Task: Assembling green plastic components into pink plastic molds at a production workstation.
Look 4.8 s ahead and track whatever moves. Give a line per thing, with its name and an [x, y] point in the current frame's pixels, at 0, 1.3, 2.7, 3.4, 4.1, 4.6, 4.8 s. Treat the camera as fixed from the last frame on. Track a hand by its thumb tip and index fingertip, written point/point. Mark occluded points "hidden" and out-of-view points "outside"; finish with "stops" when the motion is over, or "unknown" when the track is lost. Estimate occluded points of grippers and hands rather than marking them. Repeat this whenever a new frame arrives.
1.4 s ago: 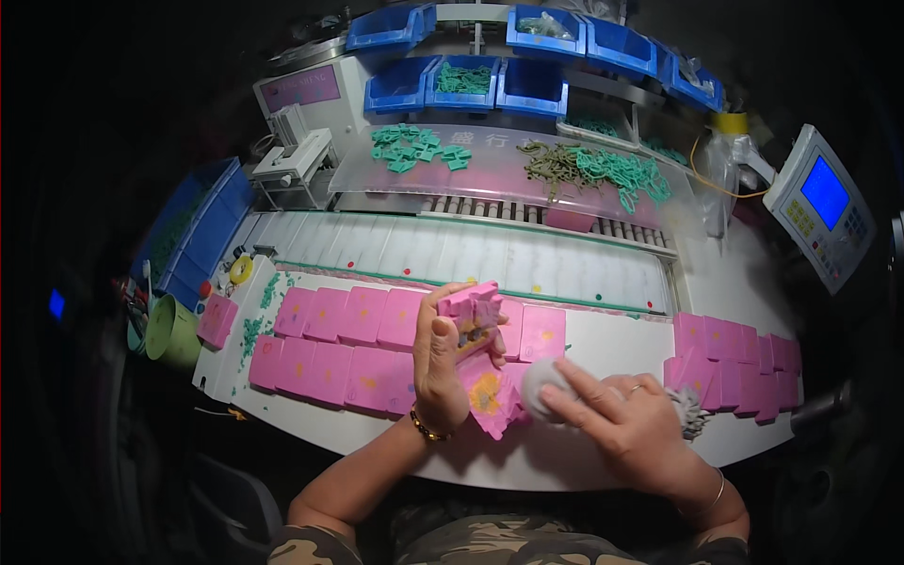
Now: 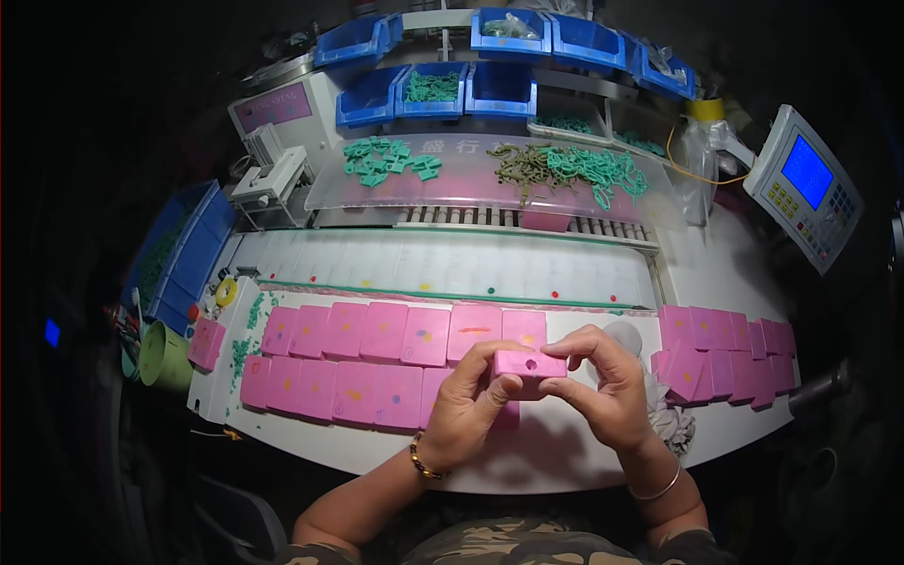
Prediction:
pink rubber mold: [530, 367] [346, 245] [346, 228] stops
left hand: [512, 380]/[513, 343] [335, 241]/[328, 244] [404, 335]/[370, 341] [402, 334]/[369, 341] [405, 331]/[373, 341] [410, 337]/[387, 355] [429, 353]/[392, 370]
right hand: [544, 388]/[547, 353] [678, 347]/[691, 299] [787, 259]/[795, 246] [783, 263]/[793, 251] [785, 253]/[791, 244] [590, 415]/[583, 372] [529, 453]/[515, 400]

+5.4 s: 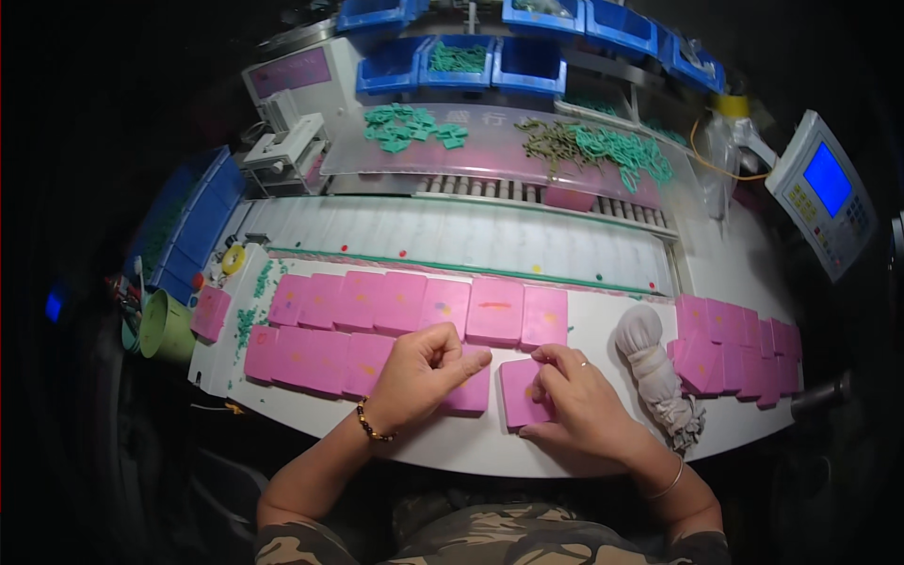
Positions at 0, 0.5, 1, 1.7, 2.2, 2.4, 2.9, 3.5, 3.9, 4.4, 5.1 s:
pink rubber mold: [525, 393] [550, 394] [553, 403] [566, 366] [546, 396] [533, 398] [534, 388] [530, 389] [536, 409] [547, 409] [558, 410]
small green molded piece: hidden hidden hidden [582, 352] [549, 381] [540, 373] [530, 375] [537, 387] [602, 336] [553, 353] [562, 368]
left hand: [482, 357]/[448, 371] [559, 412]/[563, 362] [546, 439]/[579, 339] [578, 421]/[544, 357] [545, 349]/[565, 351] [534, 333]/[557, 349] [509, 327]/[547, 349] [495, 321]/[531, 328] [527, 327]/[551, 345] [555, 366]/[550, 359] [566, 378]/[555, 373]
right hand: [533, 429]/[542, 390] [543, 440]/[582, 383] [539, 437]/[557, 364] [580, 370]/[576, 337] [544, 408]/[558, 329] [533, 423]/[568, 323] [547, 387]/[553, 354] [546, 395]/[558, 380] [615, 330]/[617, 328] [589, 352]/[592, 329] [608, 340]/[614, 350]

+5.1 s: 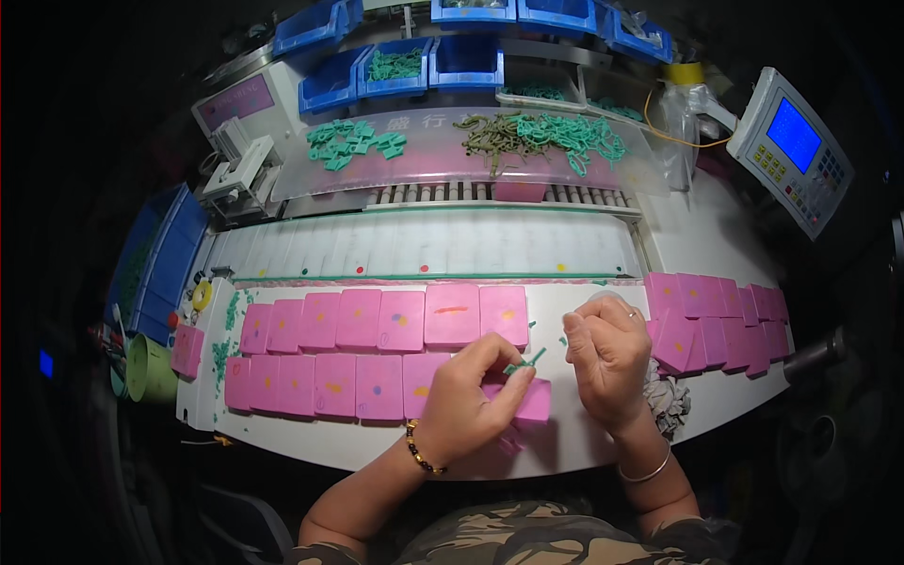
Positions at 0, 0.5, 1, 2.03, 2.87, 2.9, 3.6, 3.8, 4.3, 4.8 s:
pink rubber mold: [523, 408] [510, 385] [511, 408] [508, 420] [508, 427] [507, 427] [509, 420] [509, 420] [507, 419] [444, 405]
small green molded piece: [523, 364] [526, 348] [532, 335] [528, 350] [526, 352] [526, 352] [525, 359] [525, 359] [522, 354] [457, 346]
left hand: [528, 374]/[516, 370] [516, 363]/[509, 344] [521, 380]/[509, 358] [514, 378]/[513, 358] [518, 382]/[524, 374] [518, 383]/[524, 374] [512, 377]/[513, 357] [514, 379]/[512, 359] [509, 373]/[504, 351] [447, 351]/[450, 353]
right hand: [567, 330]/[575, 340] [544, 335]/[544, 341] [554, 326]/[552, 329] [550, 335]/[546, 342] [548, 335]/[545, 343] [548, 335]/[545, 343] [546, 350]/[541, 345] [545, 350]/[541, 345] [546, 350]/[541, 341] [553, 342]/[538, 329]

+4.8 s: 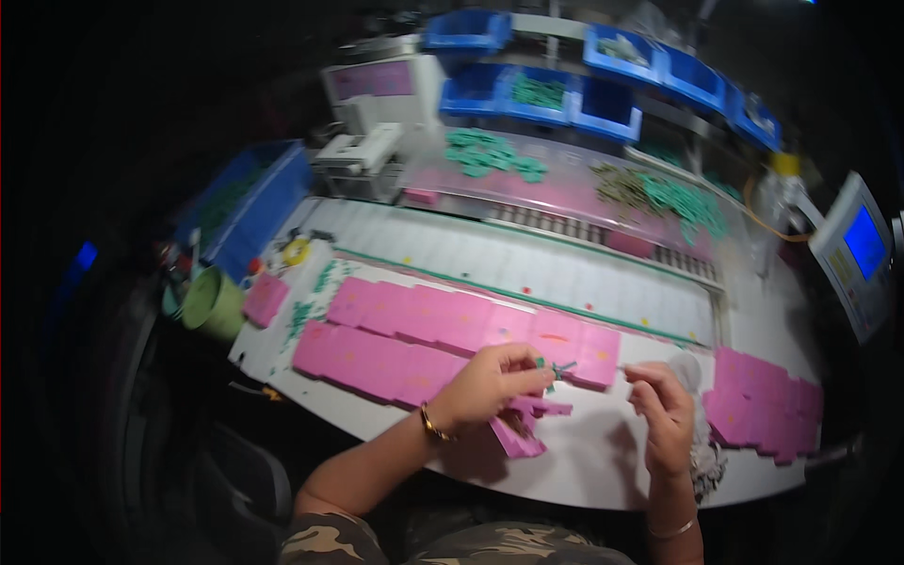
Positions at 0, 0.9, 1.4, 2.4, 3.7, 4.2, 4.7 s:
tied cloth powder pouch: [698, 424] [698, 424] [698, 424] [705, 385] [612, 416] [659, 384] [676, 409]
pink rubber mold: [525, 422] [588, 394] [579, 367] [579, 396] [594, 343] [557, 341] [601, 395]
left hand: [544, 374]/[544, 377] [592, 347]/[616, 357] [554, 305]/[605, 333] [560, 329]/[602, 361] [575, 374]/[582, 307] [540, 308]/[560, 315] [583, 406]/[587, 370]
right hand: [636, 387]/[626, 373] [583, 429]/[568, 406] [584, 444]/[572, 414] [677, 406]/[707, 360] [614, 439]/[594, 389] [660, 408]/[665, 352] [608, 419]/[616, 387]

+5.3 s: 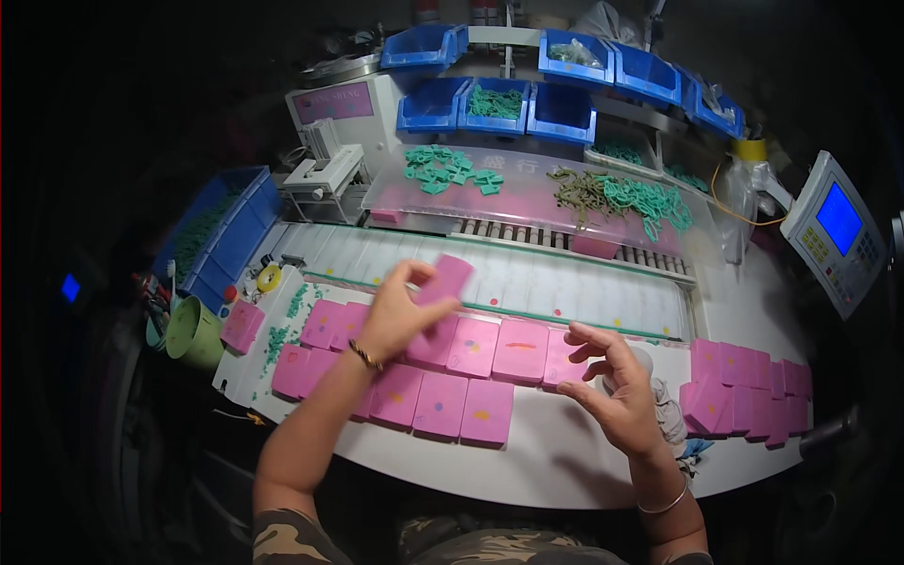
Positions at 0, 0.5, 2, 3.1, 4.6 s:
pink rubber mold: [386, 216] [386, 216] [271, 279] [243, 318] [243, 318]
pink rubber mold: [445, 284] [353, 240] [302, 242] [302, 242] hidden
pink rubber mold: [487, 411] [487, 411] [487, 411] [487, 411] [547, 414]
pink rubber mold: [242, 325] [242, 325] [242, 325] [233, 354] [237, 366]
left hand: [453, 308]/[430, 278] [363, 252]/[341, 237] [281, 299]/[250, 267] [238, 358]/[216, 324] [552, 450]/[588, 357]
right hand: [561, 390]/[574, 329] [539, 388]/[545, 337] [536, 408]/[534, 361] [523, 433]/[521, 381] [552, 446]/[569, 376]

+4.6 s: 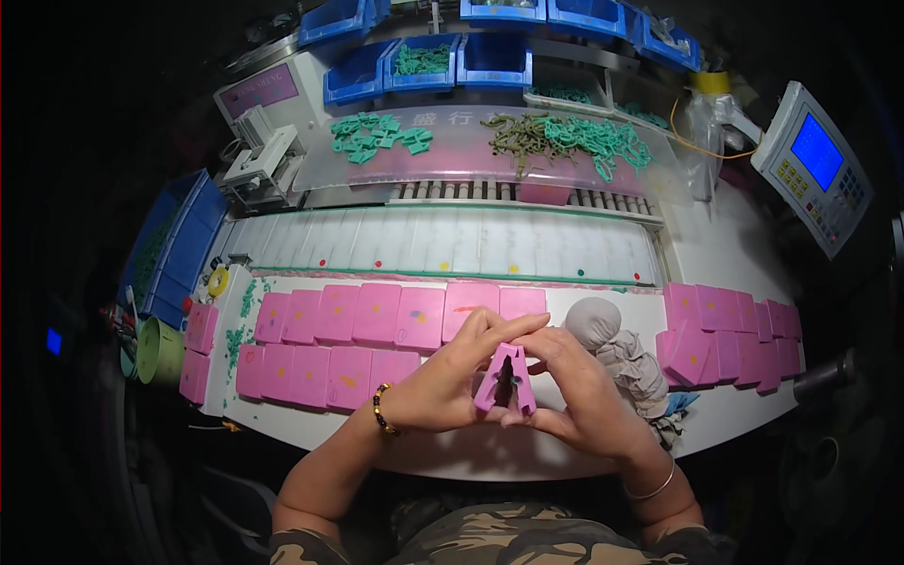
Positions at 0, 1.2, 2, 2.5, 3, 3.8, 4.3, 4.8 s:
pink rubber mold: [506, 381] [500, 386] [497, 374] [489, 356] [508, 417] [508, 432] stops
small green molded piece: hidden [507, 351] [497, 360] [496, 375] [528, 338] [529, 362] [514, 352] [524, 357]
left hand: [517, 420]/[541, 316] [493, 305]/[533, 327] [488, 312]/[497, 325] [459, 295]/[470, 301] [519, 353]/[532, 369] [526, 386]/[532, 384] [516, 375]/[522, 367] [522, 378]/[523, 389]
right hand: [514, 416]/[521, 339] [498, 425]/[522, 296] [518, 364]/[524, 346] [514, 372]/[520, 358] [552, 376]/[540, 364] [547, 401]/[543, 390] [552, 376]/[551, 373] [552, 360]/[537, 336]

